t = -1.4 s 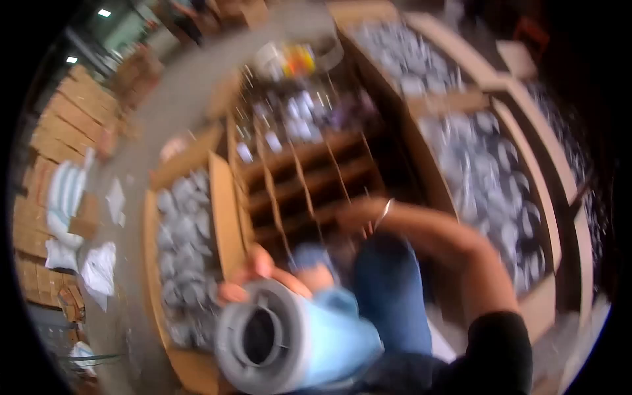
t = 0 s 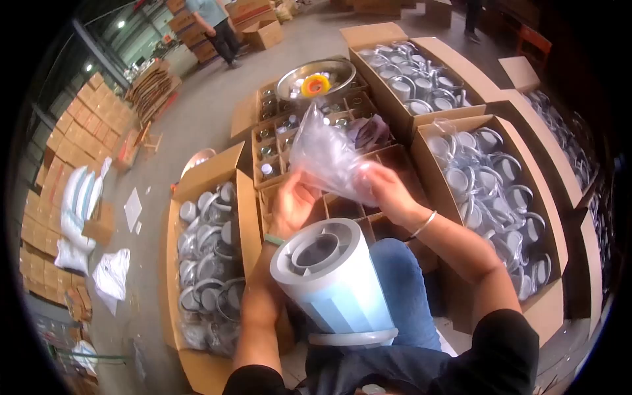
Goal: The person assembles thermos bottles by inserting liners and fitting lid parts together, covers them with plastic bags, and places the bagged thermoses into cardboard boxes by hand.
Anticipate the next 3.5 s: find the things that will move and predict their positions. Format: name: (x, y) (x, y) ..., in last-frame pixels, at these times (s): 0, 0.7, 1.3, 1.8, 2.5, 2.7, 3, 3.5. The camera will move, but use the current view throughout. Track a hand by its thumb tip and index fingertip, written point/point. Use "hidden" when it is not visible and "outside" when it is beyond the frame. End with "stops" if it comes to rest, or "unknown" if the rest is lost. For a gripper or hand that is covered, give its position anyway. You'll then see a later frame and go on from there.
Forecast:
light blue thermos with gray handle: (338, 288) (338, 288) (351, 299) (339, 309) (309, 324) (302, 322) (245, 341) (204, 347)
clear plastic bag: (328, 156) (320, 199) (325, 277) (329, 293) (324, 285) (311, 319) (228, 356) (193, 348)
left hand: (295, 171)/(301, 164) (284, 207)/(283, 197) (326, 364)/(318, 350) (352, 384)/(355, 379) (294, 367)/(274, 346) (296, 356)/(269, 328) (262, 359)/(241, 339) (193, 370)/(184, 359)
right hand: (363, 167)/(354, 172) (386, 211)/(380, 218) (397, 322)/(377, 311) (384, 312)/(377, 311) (385, 276)/(388, 271) (349, 345)/(353, 346) (245, 392)/(251, 393) (222, 261)/(219, 259)

